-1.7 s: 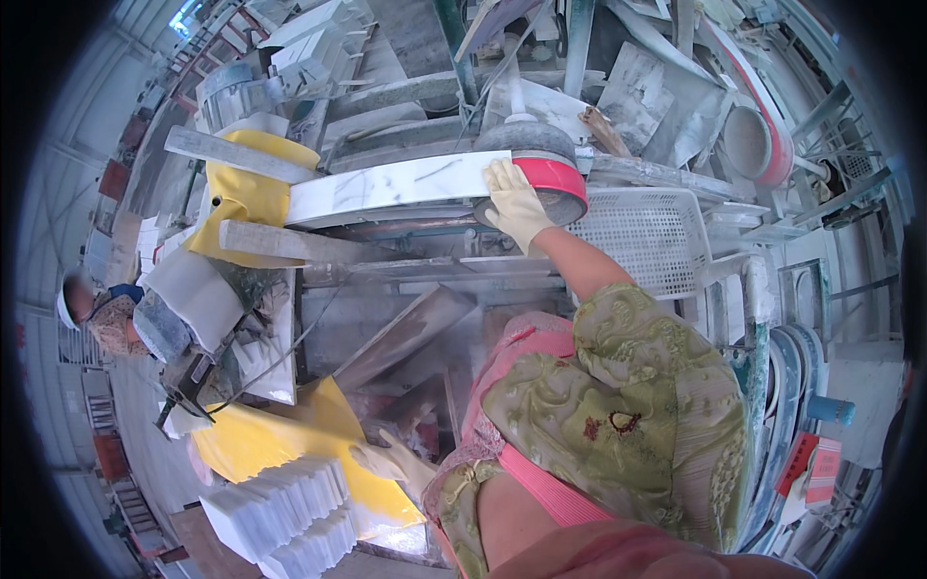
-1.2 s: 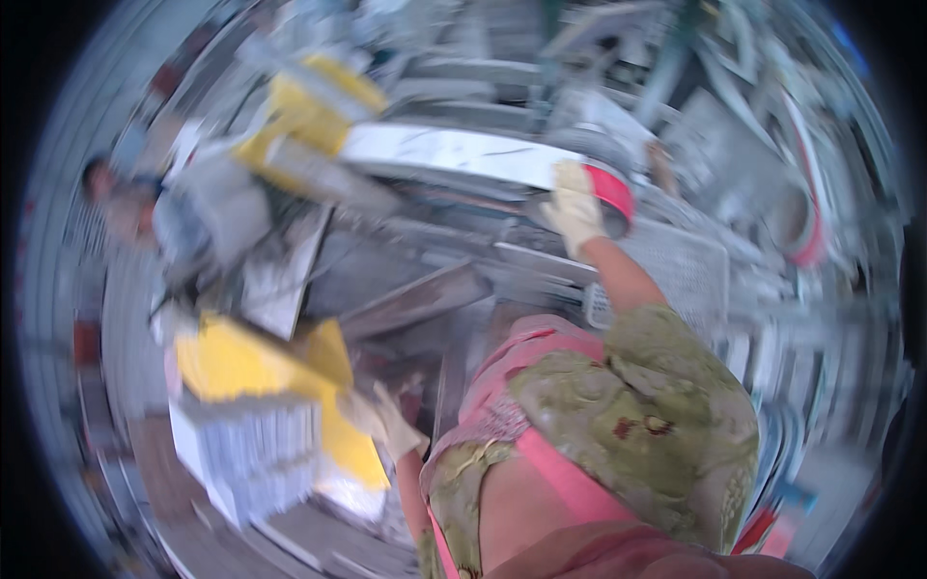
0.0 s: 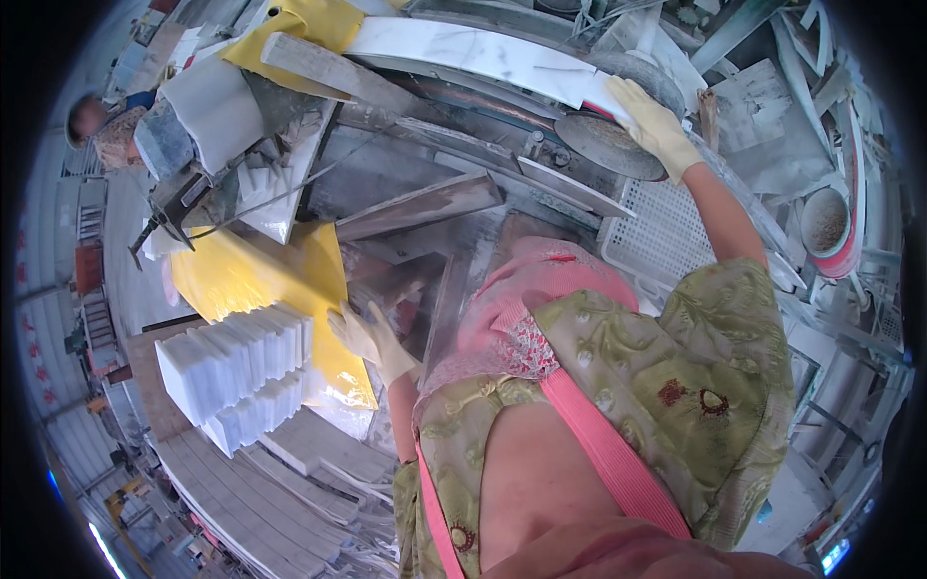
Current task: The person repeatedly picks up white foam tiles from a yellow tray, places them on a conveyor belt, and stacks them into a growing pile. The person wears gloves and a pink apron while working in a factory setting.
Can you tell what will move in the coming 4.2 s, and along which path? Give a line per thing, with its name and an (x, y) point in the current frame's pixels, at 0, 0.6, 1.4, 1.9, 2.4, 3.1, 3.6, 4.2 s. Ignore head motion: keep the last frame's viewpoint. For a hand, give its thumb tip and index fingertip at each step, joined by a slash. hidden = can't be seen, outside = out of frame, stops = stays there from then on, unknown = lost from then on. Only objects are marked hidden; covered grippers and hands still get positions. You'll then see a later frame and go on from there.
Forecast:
white square marble tile: (607, 93) (557, 79) (370, 272) (329, 396) (327, 396) (323, 399) (330, 389) hidden
white square marble tile: (562, 77) (562, 77) (562, 77) (562, 77) (529, 70) (479, 58) (456, 91) (318, 378)
left hand: (369, 304)/(340, 300) (372, 305)/(343, 302) (365, 317)/(345, 313) (330, 379)/(335, 375) (334, 387)/(332, 388) (335, 386)/(334, 392) (343, 381)/(342, 390) (307, 377)/(312, 366)
right hand: (620, 122)/(607, 80) (578, 106)/(559, 61) (383, 229)/(384, 230) (383, 396)/(362, 383) (553, 89)/(526, 56) (507, 68)/(473, 47) (436, 89)/(447, 81) (308, 395)/(311, 381)

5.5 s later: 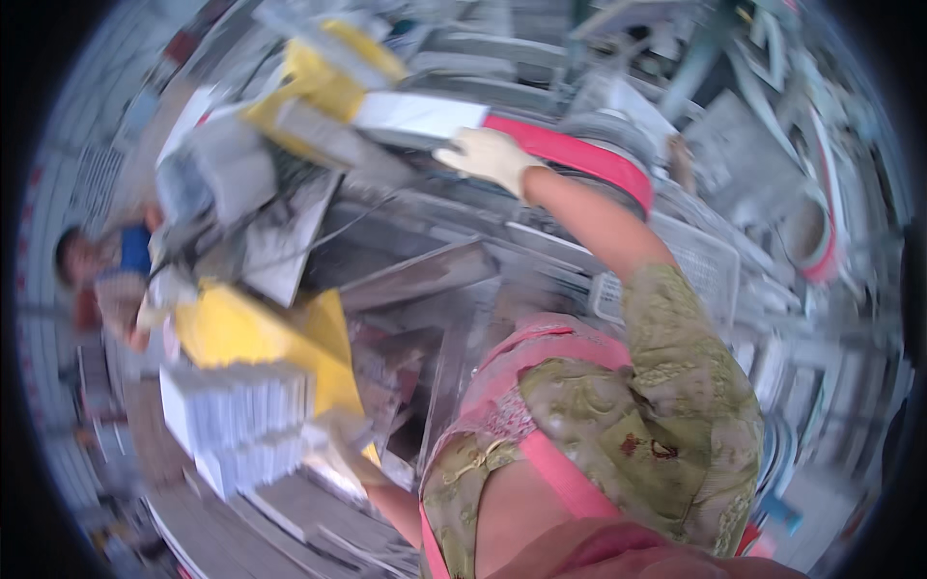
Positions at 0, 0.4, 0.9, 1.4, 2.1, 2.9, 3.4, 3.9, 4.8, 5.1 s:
left hand: (325, 398)/(317, 401) (329, 415)/(322, 421) (340, 416)/(329, 431) stops
right hand: (440, 157)/(455, 153) (463, 158)/(475, 145) (470, 153)/(465, 115) (479, 171)/(475, 126) (467, 145)/(470, 123) (337, 268)/(317, 261) (207, 361)/(182, 355) (221, 317)/(198, 316) (224, 237)/(198, 241) (410, 124)/(372, 113)

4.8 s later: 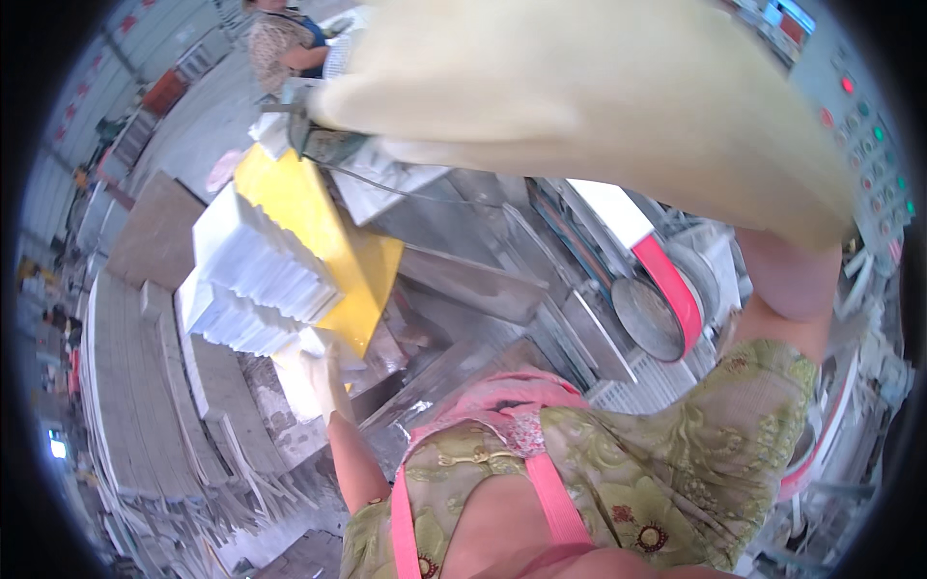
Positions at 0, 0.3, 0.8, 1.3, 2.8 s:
right hand: (445, 134)/(416, 116) (586, 169)/(565, 139) (632, 245)/(645, 222) (627, 250)/(647, 229) (618, 259)/(644, 245)

